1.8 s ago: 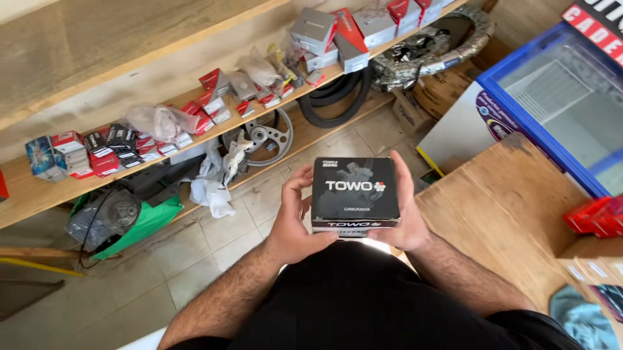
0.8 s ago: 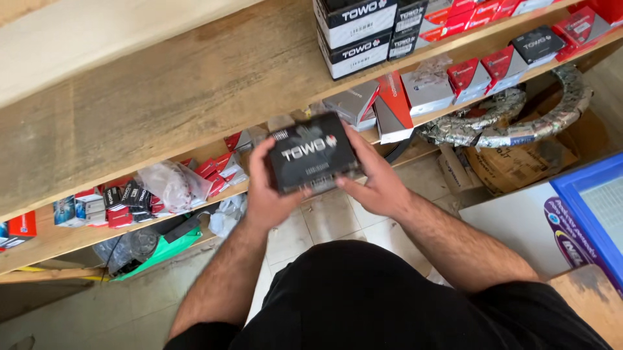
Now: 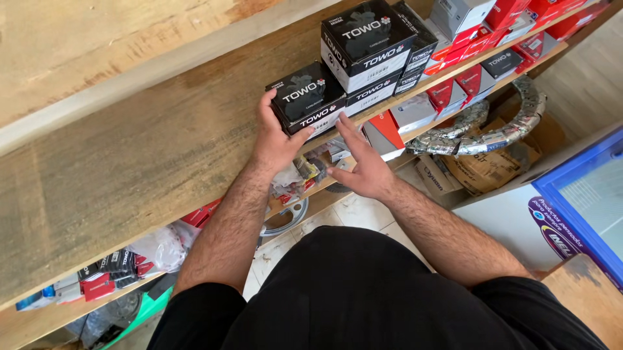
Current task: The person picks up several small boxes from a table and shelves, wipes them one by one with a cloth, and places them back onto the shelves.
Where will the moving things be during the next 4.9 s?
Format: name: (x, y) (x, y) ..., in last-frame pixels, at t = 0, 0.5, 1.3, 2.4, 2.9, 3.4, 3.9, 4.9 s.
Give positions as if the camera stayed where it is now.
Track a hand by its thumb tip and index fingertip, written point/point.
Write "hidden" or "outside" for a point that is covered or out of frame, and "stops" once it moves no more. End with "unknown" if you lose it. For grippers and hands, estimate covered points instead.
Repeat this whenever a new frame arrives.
black TOWO carburetor box: (307, 100) (292, 44) (375, 2) (377, 4) (376, 1) (376, 1) hidden hidden
left hand: (312, 129)/(276, 93) (293, 86)/(242, 36) (377, 44)/outside (370, 63)/outside (350, 225)/(350, 197) (294, 243)/(293, 241) (356, 302)/(368, 302) outside
right hand: (328, 170)/(336, 124) (331, 149)/(345, 88) (397, 54)/outside (407, 70)/outside (437, 227)/(439, 202) (442, 349)/(455, 332) outside outside

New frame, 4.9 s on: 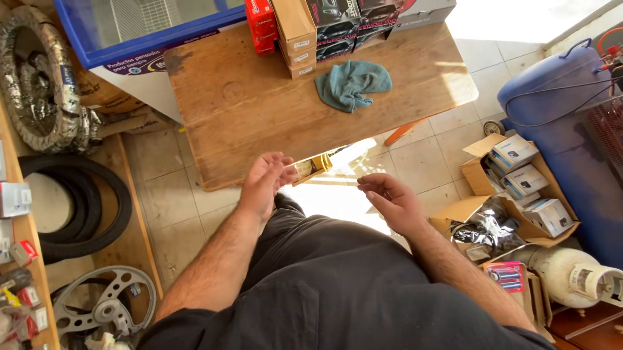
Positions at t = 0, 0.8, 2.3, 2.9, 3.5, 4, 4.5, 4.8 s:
red and grey Catimoto box: (259, 10) outside (290, 79) (281, 82) (261, 101) (260, 59) (278, 90) (268, 93)
teal cloth: (352, 85) (352, 85) (365, 83) (303, 25) (299, 70) (307, 57) (309, 69) (268, 34)
left hand: (281, 163)/(280, 155) (271, 32)/outside (285, 101)/(264, 76) (286, 85)/(269, 54) (244, 100)/(267, 60) (262, 87)/(251, 64) (271, 98)/(254, 71) (255, 97)/(240, 70)
right hand: (370, 195)/(365, 180) (336, 136)/(337, 124) (364, 75)/(369, 66) (318, 100)/(298, 62) (302, 117)/(278, 35) (285, 95)/(302, 36) (297, 104)/(303, 54) (267, 136)/(257, 78)

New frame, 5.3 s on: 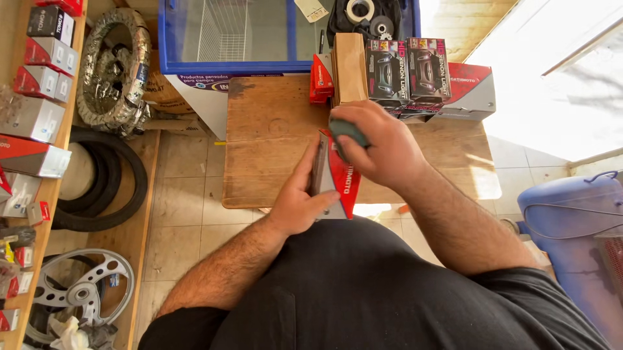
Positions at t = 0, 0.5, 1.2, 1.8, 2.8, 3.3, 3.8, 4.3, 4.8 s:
red and grey Catimoto box: (336, 177) (300, 145) (313, 133) (334, 152) (317, 187) (246, 222) outside (16, 329) outside
teal cloth: (347, 134) (344, 150) (365, 189) (405, 164) (391, 161) (363, 163) stops
left hand: (341, 197)/(316, 134) (286, 162)/(300, 136) (285, 148)/(315, 131) (319, 157)/(349, 151) (302, 194)/(299, 186) (241, 239)/(219, 224) outside/(79, 346) (69, 340)/outside outside
right hand: (338, 138)/(330, 112) (327, 201)/(327, 149) (362, 206)/(358, 161) (410, 197)/(395, 106) (365, 168)/(362, 145) (308, 219)/(293, 181) outside/(69, 325) (56, 345)/outside outside

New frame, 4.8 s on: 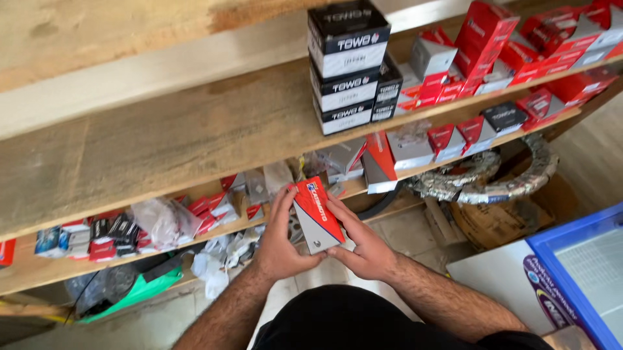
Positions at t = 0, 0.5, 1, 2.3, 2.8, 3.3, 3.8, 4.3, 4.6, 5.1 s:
red and grey Catimoto box: (316, 215) (304, 112) (310, 109) hidden hidden hidden hidden hidden hidden hidden
left hand: (325, 256)/(298, 189) (312, 140)/(292, 97) (313, 136)/(303, 102) outside outside outside outside outside outside outside
right hand: (326, 249)/(326, 199) (312, 174)/(323, 136) (301, 173)/(316, 141) outside outside outside outside outside outside outside

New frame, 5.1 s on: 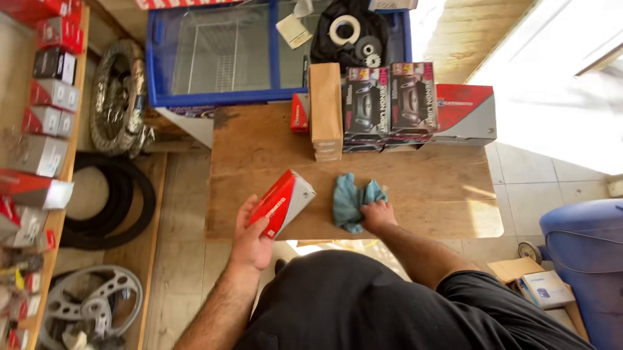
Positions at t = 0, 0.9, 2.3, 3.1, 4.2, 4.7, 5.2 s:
red and grey Catimoto box: (282, 203) (182, 281) (201, 232) (184, 238) (190, 266) (199, 245) (262, 222)
teal cloth: (356, 202) (274, 216) (270, 241) (283, 249) (277, 203) (248, 213) (392, 209)
left hand: (270, 217)/(255, 200) (246, 271)/(216, 216) (213, 221)/(244, 198) (198, 230)/(227, 201) (244, 278)/(234, 207) (251, 254)/(238, 195) (260, 223)/(264, 203)
right hand: (360, 224)/(363, 211) (255, 242)/(251, 197) (230, 292)/(240, 239) (238, 263)/(245, 234) (226, 247)/(227, 213) (190, 271)/(183, 252) (361, 215)/(384, 188)

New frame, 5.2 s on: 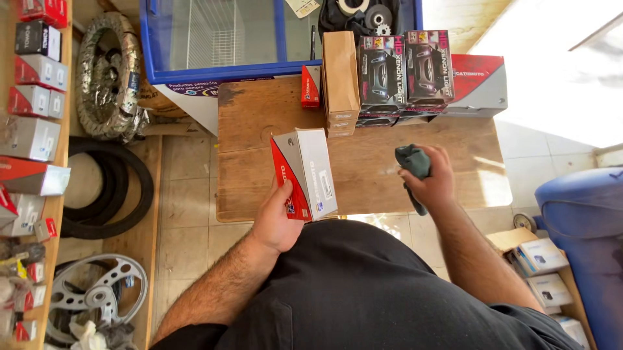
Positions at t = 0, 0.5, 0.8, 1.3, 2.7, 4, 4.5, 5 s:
red and grey Catimoto box: (304, 175) (324, 188) (283, 206) (137, 338) outside outside outside hidden
teal cloth: (413, 171) (394, 168) (394, 163) stops
left hand: (288, 185)/(289, 166) (325, 209)/(298, 178) (295, 229)/(252, 201) outside/(111, 330) outside outside outside (110, 284)/(118, 277)
right hand: (390, 173)/(412, 146) (365, 191)/(362, 167) (339, 228)/(301, 175) (187, 342)/(148, 300) outside outside outside (159, 325)/(159, 304)

